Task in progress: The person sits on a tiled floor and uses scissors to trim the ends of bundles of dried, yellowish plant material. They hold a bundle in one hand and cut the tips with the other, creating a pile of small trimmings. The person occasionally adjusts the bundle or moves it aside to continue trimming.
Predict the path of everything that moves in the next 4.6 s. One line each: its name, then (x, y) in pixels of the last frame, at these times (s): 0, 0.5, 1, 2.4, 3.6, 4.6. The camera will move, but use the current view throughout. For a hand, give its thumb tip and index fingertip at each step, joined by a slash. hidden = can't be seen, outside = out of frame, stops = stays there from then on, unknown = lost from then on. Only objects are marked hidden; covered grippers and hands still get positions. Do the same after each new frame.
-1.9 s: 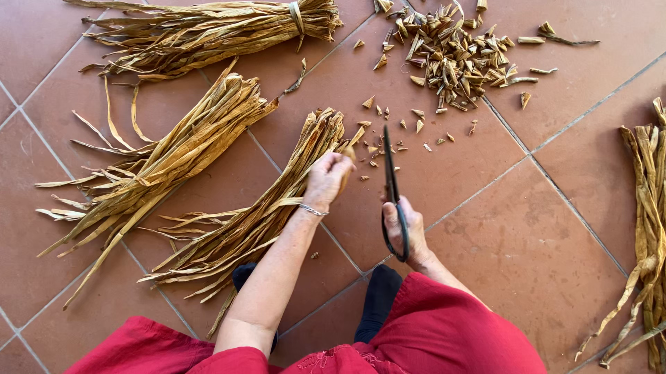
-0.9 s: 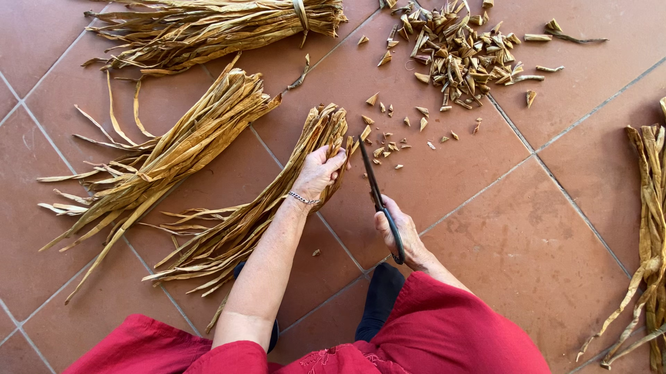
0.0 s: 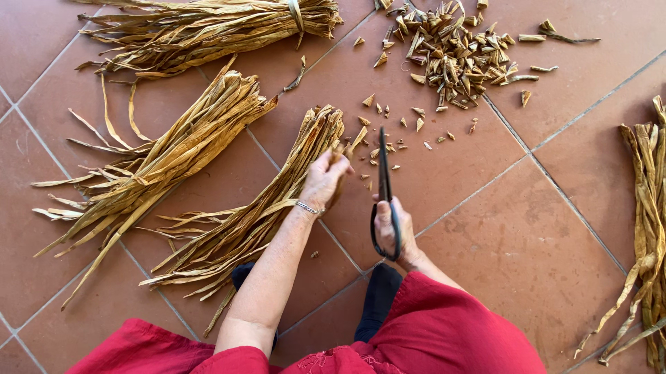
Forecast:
black scissors: (385, 197) (391, 196) (383, 196) (386, 190) (376, 193) (407, 134)
loose bundle of dried stalks: (271, 206) (268, 205) (271, 206) (259, 214) (270, 213) (269, 207)
left hand: (345, 160)/(348, 159) (358, 139)/(349, 137) (365, 154)/(359, 153) (301, 135)/(290, 129) (337, 156)/(337, 156) (359, 164)/(357, 159)
right hand: (381, 203)/(375, 199) (385, 202)/(382, 196) (377, 204)/(378, 192) (380, 198)/(375, 195) (369, 203)/(370, 195) (383, 155)/(391, 140)

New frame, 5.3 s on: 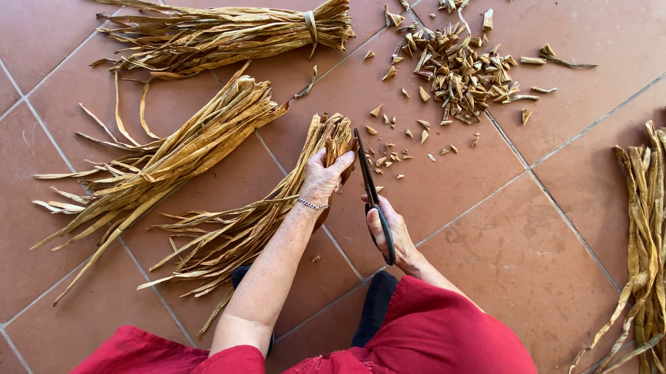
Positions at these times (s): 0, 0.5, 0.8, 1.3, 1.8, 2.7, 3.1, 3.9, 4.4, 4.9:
black scissors: (374, 199) (385, 191) (388, 197) (368, 208) (371, 198) (386, 191) (368, 203) (384, 193) (356, 213) (365, 199)
left hand: (351, 154)/(348, 154) (340, 153)/(339, 154) (274, 121)/(275, 125) (314, 135)/(303, 130) (342, 157)/(338, 149) (344, 161)/(341, 152) (345, 156)/(343, 154) (328, 154)/(326, 152) (310, 137)/(301, 134) (323, 148)/(323, 143)
right hand: (369, 211)/(367, 196) (380, 200)/(372, 195) (385, 202)/(375, 200) (366, 215)/(361, 212) (366, 209)/(367, 191) (383, 201)/(374, 194) (368, 216)/(363, 198) (380, 200)/(373, 196) (356, 212)/(348, 221) (364, 208)/(359, 193)

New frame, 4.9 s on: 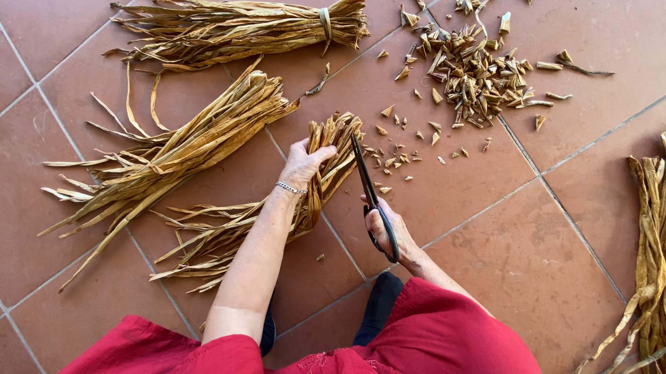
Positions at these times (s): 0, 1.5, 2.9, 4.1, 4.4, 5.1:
left hand: (333, 149)/(332, 144) (337, 148)/(330, 137) (331, 148)/(322, 142) (342, 158)/(342, 150) (344, 158)/(345, 149) (348, 159)/(350, 150)
right hand: (371, 211)/(366, 195) (372, 210)/(370, 199) (381, 203)/(372, 198) (372, 210)/(351, 205) (366, 213)/(363, 197) (363, 213)/(360, 208)

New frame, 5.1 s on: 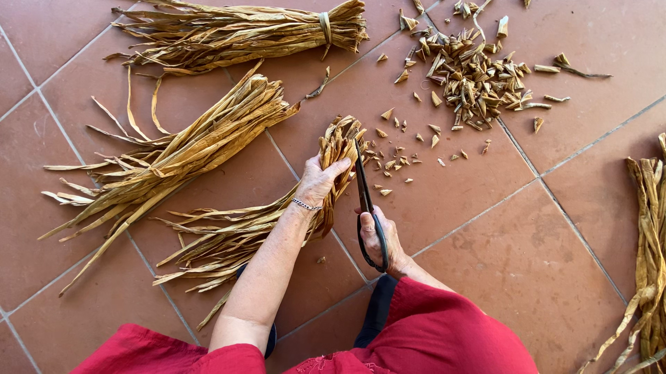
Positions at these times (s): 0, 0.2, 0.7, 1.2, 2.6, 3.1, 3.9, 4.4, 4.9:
black scissors: (366, 208) (368, 204) (403, 185) (369, 211) (370, 213) (368, 220) (371, 206) (370, 207) (381, 206)
left hand: (348, 161)/(350, 152) (350, 162)/(352, 155) (318, 142)/(317, 141) (353, 142)/(343, 134) (328, 145)/(320, 136) (327, 173)/(324, 165) (347, 165)/(347, 158) (348, 166)/(347, 159) (346, 164)/(335, 155)
right hand: (363, 215)/(360, 210) (367, 213)/(363, 201) (404, 187)/(391, 187) (370, 207)/(360, 216) (368, 214)/(360, 220) (367, 217)/(360, 225) (367, 215)/(365, 201) (368, 214)/(365, 205) (382, 207)/(371, 213)

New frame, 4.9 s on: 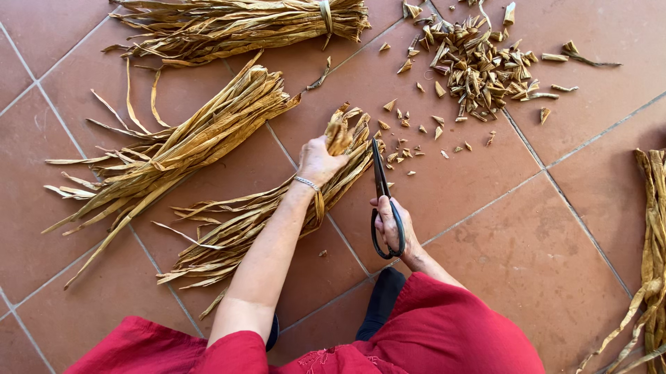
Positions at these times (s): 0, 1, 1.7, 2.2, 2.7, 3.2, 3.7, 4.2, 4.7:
black scissors: (383, 197) (347, 204) (348, 207) (357, 209) (355, 206) (352, 205) (364, 211) (408, 176) (500, 242)
loose bundle of dried stalks: (283, 206) (292, 212) (323, 204) stops
handful of dried stalks: hidden (299, 197) hidden hidden (6, 108) (191, 143) hidden hidden hidden
thick bundle of dried stalks: (181, 149) (181, 149) (181, 149) (181, 149) (181, 149) (181, 149) (181, 149) (193, 150) (210, 123)
left hand: (347, 154)/(337, 145) (319, 150)/(316, 143) unknown
right hand: (384, 198)/(373, 205) (344, 219)/(345, 187) (353, 222)/(347, 196) (362, 231)/(355, 202) (363, 229)/(355, 196) (363, 228)/(353, 195) (365, 234)/(368, 196) (401, 192)/(410, 170) (487, 257)/(491, 247)

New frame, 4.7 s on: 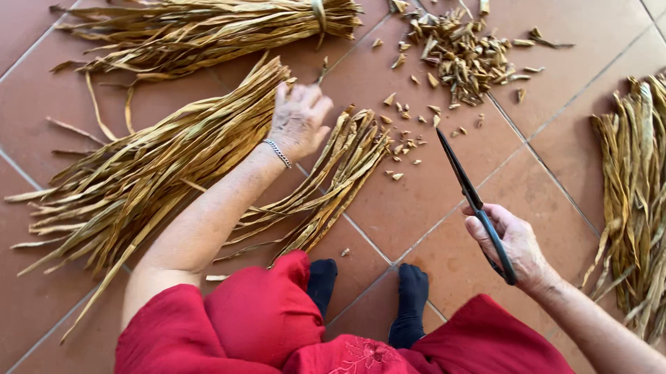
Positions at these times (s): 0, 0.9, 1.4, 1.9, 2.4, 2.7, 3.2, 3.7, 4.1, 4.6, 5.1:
black scissors: (477, 206) (401, 173) (384, 169) (381, 172) (383, 170) (424, 160) (415, 163) (408, 163) (404, 165) (375, 181) (371, 185)
loose bundle of dried stalks: (317, 192) (295, 181) (288, 173) (285, 175) (286, 174) (291, 179) (273, 184) (277, 177) (265, 181) (274, 177) (272, 179)
left hand: (327, 133)/(325, 106) (352, 116)/(354, 111) (363, 123)/(361, 119) (358, 126)/(360, 120) (357, 127)/(359, 126) (361, 136)/(354, 123) (354, 161)/(347, 157) (354, 144)/(337, 133) (341, 158)/(334, 143) (347, 139)/(343, 138) (346, 141)/(343, 141)
right hand: (470, 221)/(468, 211) (398, 183)/(392, 170) (382, 179)/(378, 165) (375, 184)/(381, 162) (378, 177)/(379, 167) (424, 159)/(410, 161) (417, 162)/(403, 163) (408, 164)/(395, 164) (404, 167)/(392, 166) (374, 191)/(370, 176) (368, 193)/(365, 178)

